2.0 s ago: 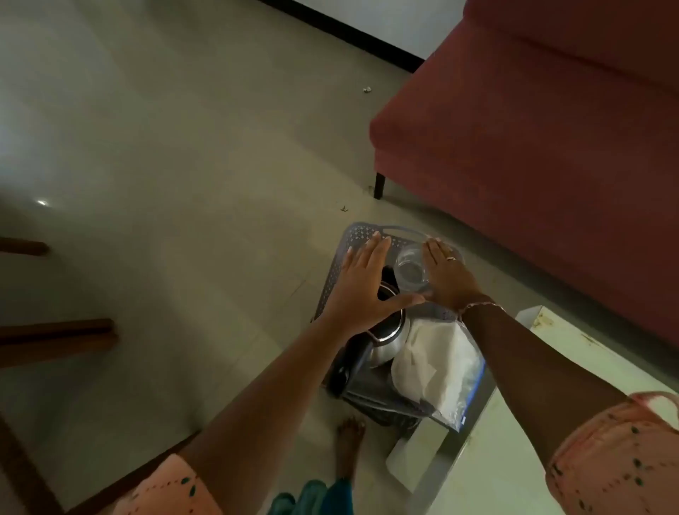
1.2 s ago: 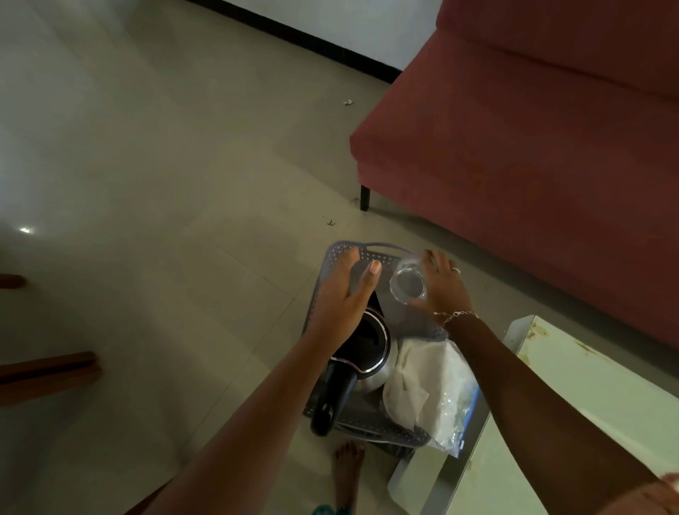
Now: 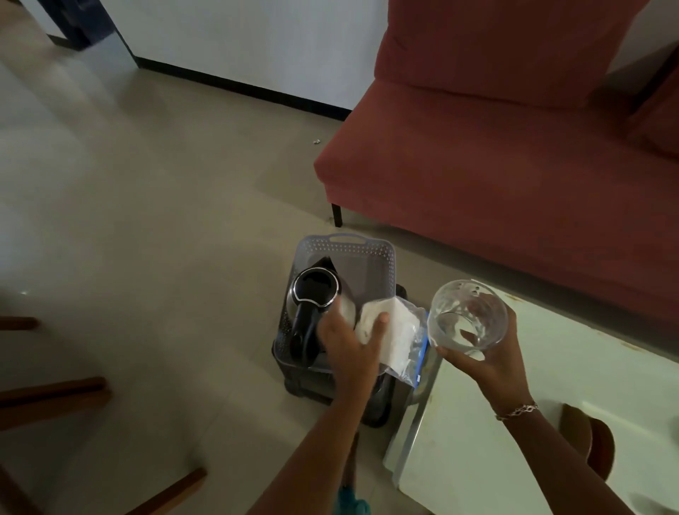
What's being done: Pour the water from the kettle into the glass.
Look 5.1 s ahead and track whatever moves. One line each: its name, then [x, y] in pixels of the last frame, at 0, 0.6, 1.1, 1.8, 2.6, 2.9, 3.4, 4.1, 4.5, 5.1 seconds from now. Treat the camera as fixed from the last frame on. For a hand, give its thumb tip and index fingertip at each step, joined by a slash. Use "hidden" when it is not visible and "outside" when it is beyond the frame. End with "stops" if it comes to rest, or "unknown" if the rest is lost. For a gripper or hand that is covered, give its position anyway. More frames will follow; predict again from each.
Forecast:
clear drinking glass: [467, 319] [460, 310] [458, 310] [581, 375] outside outside outside outside outside outside
steel kettle with black handle: [317, 301] [320, 304] [316, 296] [378, 277] [595, 391] [634, 413] [634, 411] [649, 398] outside outside
left hand: [389, 307]/[355, 305] [318, 349]/[304, 339] [292, 331]/[289, 321] [324, 235]/[307, 216] outside outside outside outside outside outside
right hand: [439, 349]/[474, 294] [430, 343]/[470, 285] [430, 343]/[474, 287] [541, 425]/[583, 334] [643, 500]/outside outside outside outside outside outside

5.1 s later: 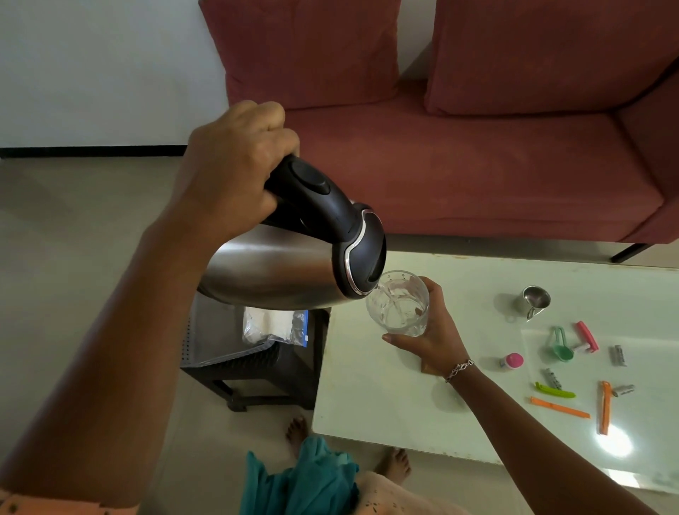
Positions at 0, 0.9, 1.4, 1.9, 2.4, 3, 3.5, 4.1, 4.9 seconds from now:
clear drinking glass: [399, 304] [396, 314] [393, 315] [391, 304] [393, 280] [393, 277] [394, 278] [392, 277] [385, 277]
steel kettle with black handle: [292, 256] [285, 262] [277, 260] [279, 251] [275, 216] [268, 208] [272, 199] [278, 192] [271, 192]
left hand: [274, 169]/[278, 166] [267, 174]/[272, 170] [254, 172]/[262, 163] [259, 156]/[265, 151] [244, 121]/[255, 114] [234, 102]/[243, 94] [245, 90]/[251, 88] [252, 91]/[261, 84] [248, 89]/[256, 84]
right hand: [382, 335]/[408, 281] [379, 346]/[407, 293] [372, 346]/[402, 292] [370, 336]/[403, 281] [373, 311]/[406, 259] [372, 308]/[407, 257] [372, 308]/[409, 258] [371, 305]/[405, 256] [365, 305]/[399, 256]

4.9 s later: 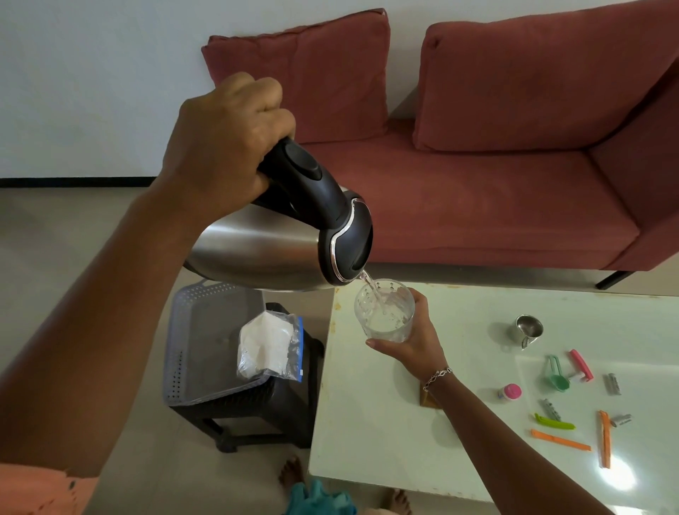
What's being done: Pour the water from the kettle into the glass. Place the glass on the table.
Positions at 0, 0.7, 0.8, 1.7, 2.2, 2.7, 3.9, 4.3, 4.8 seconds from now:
clear drinking glass: [385, 311] [385, 313] [384, 312] [376, 304] [357, 287] [306, 271] [273, 273] [284, 285] [312, 287]
steel kettle with black handle: [279, 236] [278, 235] [279, 234] [273, 238] [250, 261] [188, 289] [198, 342] [201, 345] [196, 347]
left hand: [261, 144]/[268, 140] [255, 140]/[265, 133] [256, 139]/[267, 134] [242, 148]/[246, 145] [165, 203]/[172, 195] [96, 287]/[85, 277] [190, 364]/[176, 366] [196, 369]/[185, 373] [266, 269]/[275, 288]
right hand: [366, 340]/[398, 291] [363, 343]/[395, 292] [364, 343]/[393, 291] [354, 337]/[387, 282] [333, 317]/[362, 267] [275, 300]/[306, 250] [235, 298]/[264, 252] [249, 311]/[278, 264] [278, 312]/[313, 266]

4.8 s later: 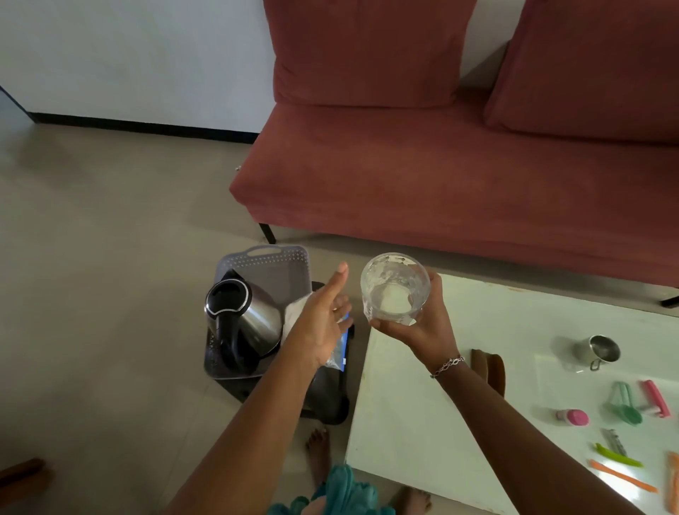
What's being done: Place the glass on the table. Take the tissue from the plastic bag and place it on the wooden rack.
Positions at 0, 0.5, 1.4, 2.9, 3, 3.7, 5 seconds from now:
clear drinking glass: [395, 289] [485, 308] [547, 308] [526, 318] stops
clear plastic bag with blue zip: [308, 327] [308, 327] [308, 327] [308, 327] [308, 327] [314, 326] [424, 274]
left hand: [354, 266]/[356, 287] [470, 300]/[465, 307] [515, 342]/[503, 292] [414, 329]/[397, 324] [392, 327]/[376, 324] [320, 354]/[313, 323] [423, 235]/[425, 234]
right hand: [368, 321]/[404, 267] [468, 337]/[497, 282] [539, 324]/[561, 287] [449, 335]/[469, 312] [424, 332]/[441, 312] [340, 360]/[337, 355] [433, 238]/[430, 225]

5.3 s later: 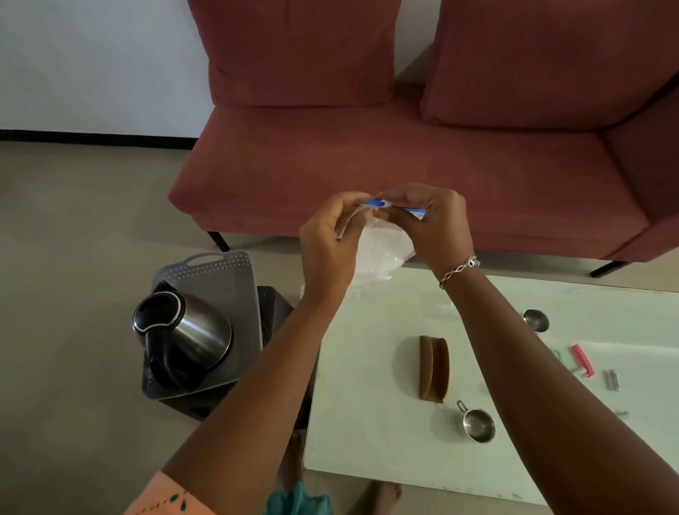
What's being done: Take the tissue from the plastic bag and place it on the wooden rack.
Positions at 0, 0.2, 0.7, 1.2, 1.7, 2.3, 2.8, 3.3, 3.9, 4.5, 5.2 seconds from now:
clear plastic bag with blue zip: [376, 250] [393, 253] [383, 244] [419, 275] [408, 270] [389, 285] [384, 292] [399, 287] [397, 289] [386, 304] [384, 299]
white paper tissue: hidden hidden hidden hidden hidden hidden hidden hidden hidden [398, 276] [498, 163]
left hand: [365, 206]/[368, 200] [375, 200]/[383, 198] [334, 196]/[336, 199] [394, 238]/[399, 240] [401, 243]/[414, 244] [401, 241]/[400, 251] [352, 243]/[372, 245] [381, 254]/[412, 234] [380, 254]/[409, 238] [371, 261]/[405, 245] [366, 265]/[403, 258]
right hand: [377, 206]/[377, 196] [386, 202]/[389, 193] [465, 205]/[468, 200] [454, 208]/[449, 209] [447, 207]/[436, 210] [419, 242]/[405, 234] [430, 267]/[427, 283] [422, 270]/[398, 277] [416, 277]/[418, 289] [415, 254]/[404, 259] [575, 96]/[539, 97]

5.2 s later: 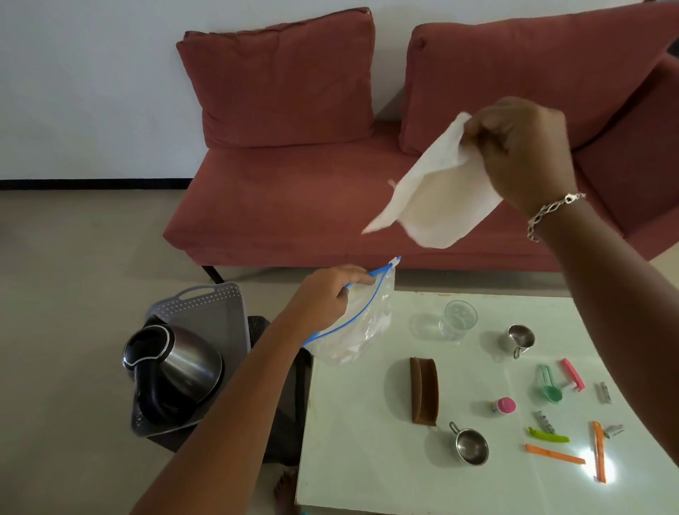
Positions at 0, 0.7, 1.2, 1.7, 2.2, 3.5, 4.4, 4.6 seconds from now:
clear plastic bag with blue zip: [355, 319] [364, 316] [351, 393] [352, 408] [349, 389] [354, 380] stops
white paper tissue: [440, 191] [370, 263] [388, 357] [401, 366] [391, 354] [387, 354] [422, 363] [421, 369]
left hand: [337, 288]/[371, 279] [360, 294]/[372, 275] [340, 374]/[350, 375] [347, 377]/[355, 377] [365, 343]/[361, 354] [358, 348]/[359, 344] [417, 356]/[420, 348] [418, 360]/[419, 352]
right hand: [492, 134]/[465, 136] [392, 281]/[389, 269] [383, 371]/[383, 364] [401, 371]/[396, 363] [395, 340]/[388, 340] [426, 353]/[425, 347] [431, 344]/[428, 338] [429, 372]/[433, 373]

